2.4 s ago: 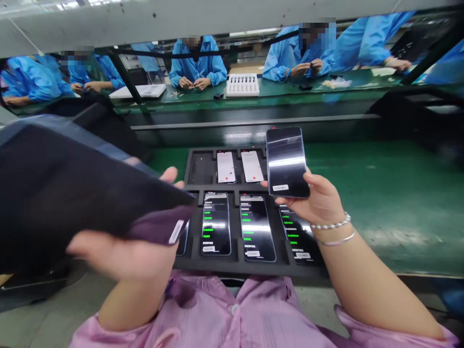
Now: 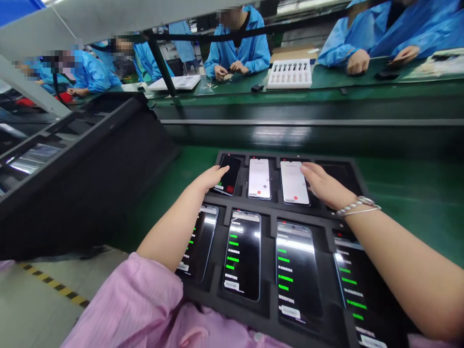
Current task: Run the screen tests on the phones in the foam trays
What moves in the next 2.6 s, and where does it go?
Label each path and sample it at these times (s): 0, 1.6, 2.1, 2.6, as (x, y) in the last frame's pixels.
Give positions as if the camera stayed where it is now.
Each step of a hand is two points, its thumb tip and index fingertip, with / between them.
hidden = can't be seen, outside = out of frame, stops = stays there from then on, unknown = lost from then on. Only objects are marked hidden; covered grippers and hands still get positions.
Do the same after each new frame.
smartphone with barcode sticker: (228, 175) (237, 181) (237, 181) hidden
smartphone with barcode sticker: (335, 182) (415, 196) stops
smartphone with barcode sticker: (259, 178) (263, 180) (272, 179) (286, 172)
smartphone with barcode sticker: (294, 182) hidden hidden (451, 251)
left hand: (229, 165)/(225, 165) (268, 168)/(251, 160) (272, 169)/(266, 153) (275, 180)/(246, 132)

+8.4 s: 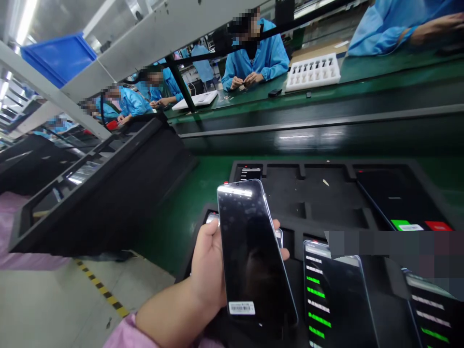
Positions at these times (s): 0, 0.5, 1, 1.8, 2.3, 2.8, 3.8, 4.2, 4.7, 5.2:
smartphone with barcode sticker: (254, 253) (264, 227) (272, 225) (284, 234) (270, 182) (288, 189) (283, 191) stops
smartphone with barcode sticker: hidden hidden (398, 264) (411, 262) (352, 185) (325, 191) (329, 194) stops
left hand: (223, 217)/(268, 219) (241, 236)/(259, 204) (297, 275)/(267, 215) (278, 277)/(275, 212) (269, 160)/(271, 173) (290, 179)/(285, 182) (256, 187)/(259, 180) (247, 181)/(249, 175) (248, 182)/(250, 177) (247, 177)/(247, 171)

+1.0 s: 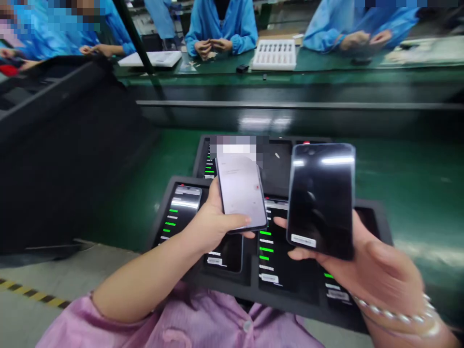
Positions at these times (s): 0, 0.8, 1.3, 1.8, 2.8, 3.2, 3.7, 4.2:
smartphone with barcode sticker: (240, 187) (249, 193) (238, 152) (252, 161) (248, 162) stops
smartphone with barcode sticker: (321, 200) (329, 197) (299, 153) (279, 161) stops
left hand: (259, 219)/(236, 179) (244, 223)/(243, 176) (239, 129)/(240, 144) (255, 150)/(250, 154) (225, 158)/(228, 153) (217, 153)/(218, 147) (218, 154)/(219, 150) (217, 149)/(217, 143)
right hand: (359, 236)/(322, 189) (379, 236)/(332, 188) (310, 141)/(295, 147) (280, 162)/(280, 152) (322, 168)/(307, 162) (330, 169)/(320, 165) (325, 167)/(320, 173) (318, 162)/(312, 158)

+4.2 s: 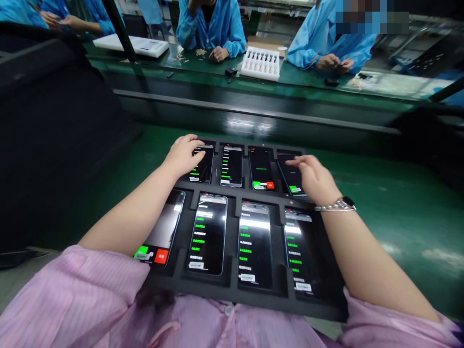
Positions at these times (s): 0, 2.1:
left hand: (202, 151)/(202, 144) (143, 244)/(135, 220)
right hand: (292, 169)/(288, 165) (296, 279)/(302, 260)

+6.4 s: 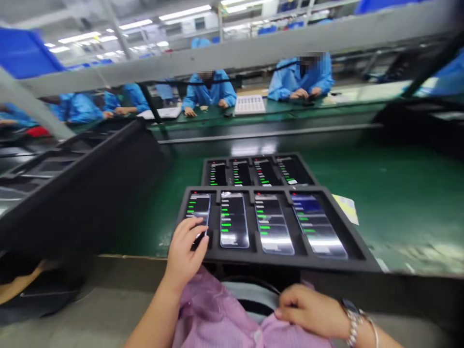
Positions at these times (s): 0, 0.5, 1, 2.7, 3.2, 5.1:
left hand: (202, 235)/(206, 229) (213, 239)/(214, 229) (234, 240)/(226, 220) (192, 234)/(184, 213) (191, 234)/(184, 218) (199, 213)/(189, 204)
right hand: (268, 310)/(286, 325) (298, 264)/(291, 246) (274, 243)/(277, 223) (273, 250)/(275, 217) (311, 248)/(323, 223) unknown

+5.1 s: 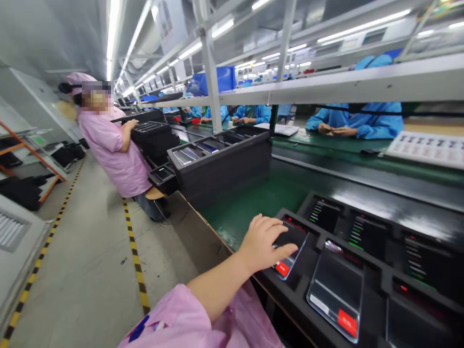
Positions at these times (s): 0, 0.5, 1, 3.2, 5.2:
left hand: (297, 248)/(288, 230) (306, 263)/(293, 249) (296, 257)/(289, 249) unknown

